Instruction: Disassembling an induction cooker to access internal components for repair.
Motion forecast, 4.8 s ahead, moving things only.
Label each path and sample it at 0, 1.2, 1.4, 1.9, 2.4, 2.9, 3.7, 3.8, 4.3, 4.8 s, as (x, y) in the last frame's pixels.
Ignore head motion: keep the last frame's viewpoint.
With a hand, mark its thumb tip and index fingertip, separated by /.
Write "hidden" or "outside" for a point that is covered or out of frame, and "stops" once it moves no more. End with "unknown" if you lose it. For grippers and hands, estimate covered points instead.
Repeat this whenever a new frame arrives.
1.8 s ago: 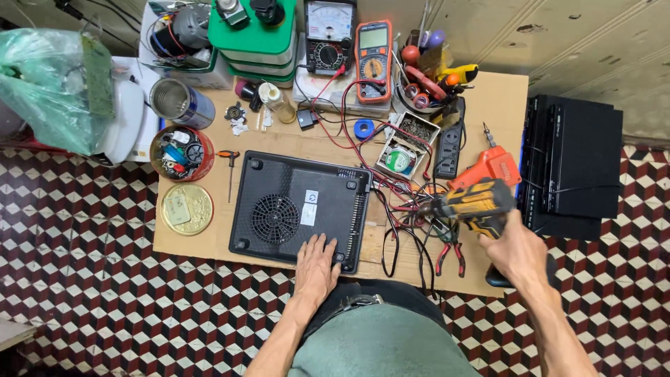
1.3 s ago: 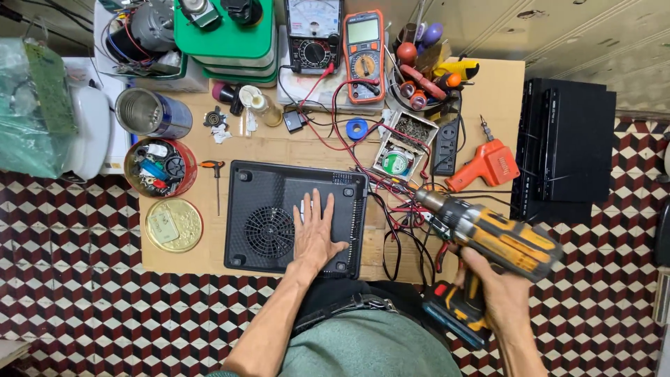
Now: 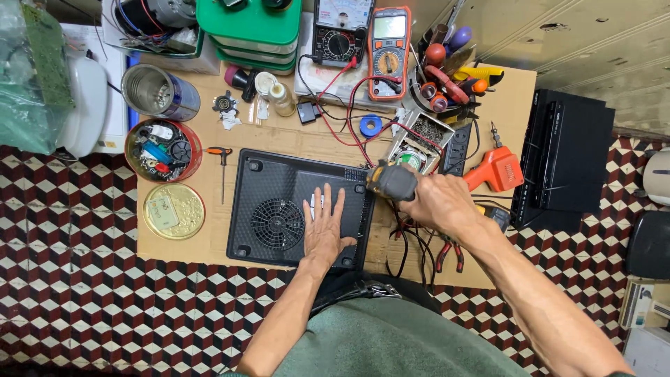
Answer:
yellow and black cordless drill: (403, 186) (416, 178) (415, 182) (425, 187) (433, 200) (446, 281) (419, 302) (416, 303) (400, 309) (397, 301)
left hand: (354, 244)/(341, 189) (356, 245)/(342, 190) (357, 245)/(343, 189) (358, 244)/(344, 189) (357, 246)/(344, 190) (355, 249)/(341, 195) (335, 257)/(334, 256) (338, 253)/(336, 251) (343, 247)/(343, 246) (345, 246)/(347, 246)
right hand: (405, 205)/(422, 190) (408, 203)/(411, 183) (403, 206)/(401, 185) (406, 208)/(402, 189) (406, 217)/(408, 200) (432, 299)/(431, 279) (412, 327)/(406, 300) (411, 327)/(404, 304) (394, 330)/(398, 293) (386, 320)/(389, 297)

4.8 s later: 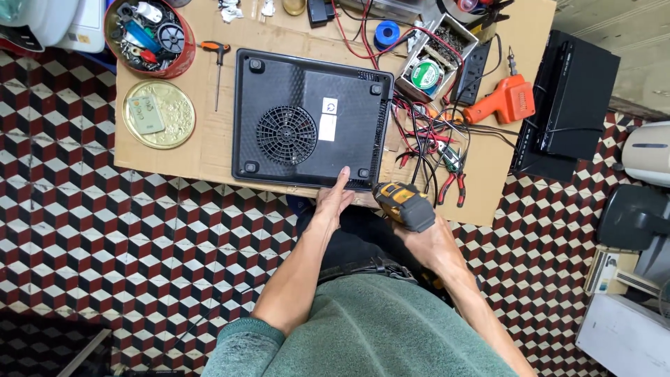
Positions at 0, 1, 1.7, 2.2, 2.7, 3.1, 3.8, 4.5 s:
yellow and black cordless drill: (406, 209) (421, 213) (427, 218) (358, 195) (268, 198) (257, 204) (221, 194) (228, 195)
left hand: (347, 171)/(345, 180) (370, 190)/(369, 179) (369, 189)/(366, 179) (232, 192)/(230, 189) (230, 176)/(233, 164) (236, 182)/(241, 169) stops
right hand: (395, 228)/(397, 207) (404, 229)/(409, 216) (412, 237)/(417, 214) (345, 218)/(344, 195) (255, 222)/(259, 202) (243, 228)/(251, 208) (214, 220)/(223, 189) (214, 220)/(225, 201)

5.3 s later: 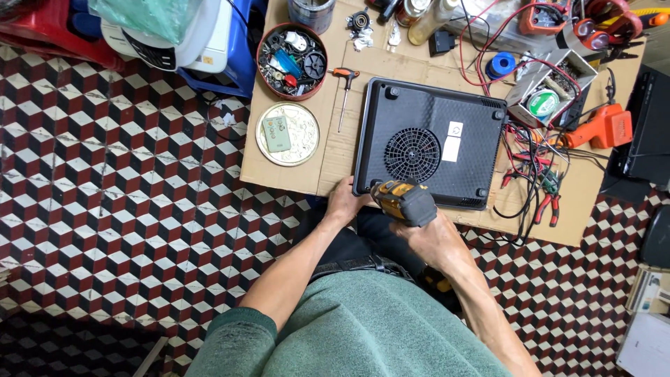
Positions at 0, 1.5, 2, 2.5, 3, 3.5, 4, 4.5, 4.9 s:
yellow and black cordless drill: (406, 205) (416, 206) (472, 137) (449, 108) (423, 100) (430, 97) (430, 97) (534, 211) (555, 299)
black induction cooker: (430, 143) (430, 143) (430, 143) (430, 143) (430, 143) (430, 143) (430, 143) (421, 160) (421, 151)
left hand: (373, 198)/(362, 182) (372, 196)/(359, 185) (383, 136)/(361, 120) (397, 114)/(375, 87) (393, 117)/(381, 95) (394, 115)/(377, 91) (395, 115)/(377, 92) (377, 95)/(371, 94) (380, 78)/(377, 78)
right hand: (394, 228)/(399, 213) (402, 228)/(403, 209) (451, 143)/(452, 131) (442, 110)/(439, 106) (424, 100)/(432, 78) (422, 102)/(430, 92) (420, 99)/(426, 96) (510, 195)/(516, 188) (538, 281)/(555, 273)

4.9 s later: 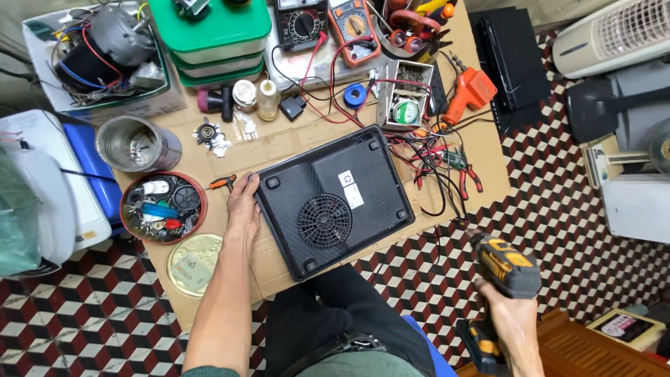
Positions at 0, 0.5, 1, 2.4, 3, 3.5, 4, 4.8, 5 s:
yellow and black cordless drill: (505, 276) (473, 169) (460, 161) (462, 174) stops
left hand: (255, 175)/(255, 170) (280, 193)/(261, 180) (278, 197)/(265, 189) (278, 200)/(270, 183) (275, 204)/(269, 196) (279, 204)/(269, 190) stops
right hand: (479, 283)/(488, 263) (467, 178)/(498, 154) (462, 173)/(472, 159) (399, 214)/(408, 209) (288, 191)/(283, 183) (367, 159)/(381, 146) (365, 159)/(373, 152) (372, 157)/(376, 152) (394, 155)/(395, 153)

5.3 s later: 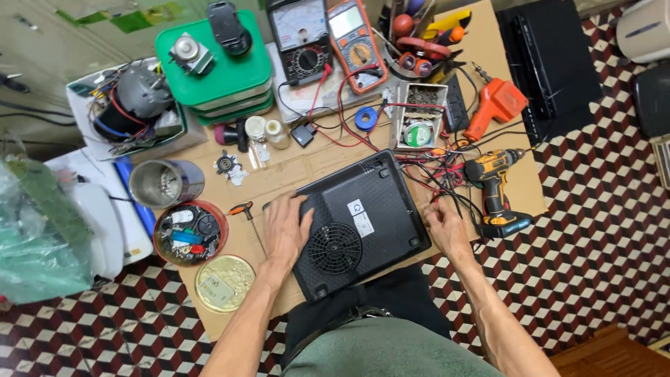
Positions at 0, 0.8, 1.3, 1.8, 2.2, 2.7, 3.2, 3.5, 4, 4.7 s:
black induction cooker: (349, 225) (349, 225) (349, 225) (341, 225) (345, 234) (336, 244) (336, 244) (336, 244) (341, 231) (347, 226)
left hand: (312, 211)/(305, 199) (377, 182)/(369, 173) (412, 253)/(410, 233) (305, 295)/(301, 285) (306, 315)/(301, 300) (304, 314)/(294, 300) (305, 311)/(296, 299) (293, 301)/(300, 292) (295, 292)/(302, 287) (300, 291)/(308, 285)
right hand: (427, 212)/(426, 213) (501, 187)/(496, 187) (435, 243)/(433, 242) (429, 242)/(425, 233) (412, 261)/(413, 246) (319, 306)/(313, 301) (316, 310)/(308, 305) (317, 315)/(310, 311) (390, 267)/(388, 268) (409, 256)/(398, 256)

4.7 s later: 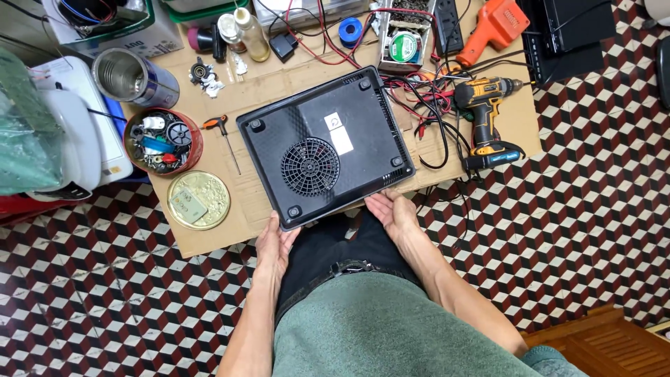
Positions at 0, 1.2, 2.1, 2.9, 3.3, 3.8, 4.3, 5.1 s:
left hand: (274, 214)/(283, 212) (272, 214)/(283, 214) (263, 193)/(266, 207) (265, 173)/(265, 196) (256, 162)/(265, 188) (257, 162)/(263, 190) (251, 159)/(257, 185) (237, 169)/(246, 190)
right hand: (389, 188)/(378, 190) (417, 171)/(401, 176) (394, 141)/(398, 156) (393, 121)/(398, 147) (393, 118)/(401, 145) (394, 118)/(406, 146) (394, 119)/(402, 150) (397, 119)/(403, 142)

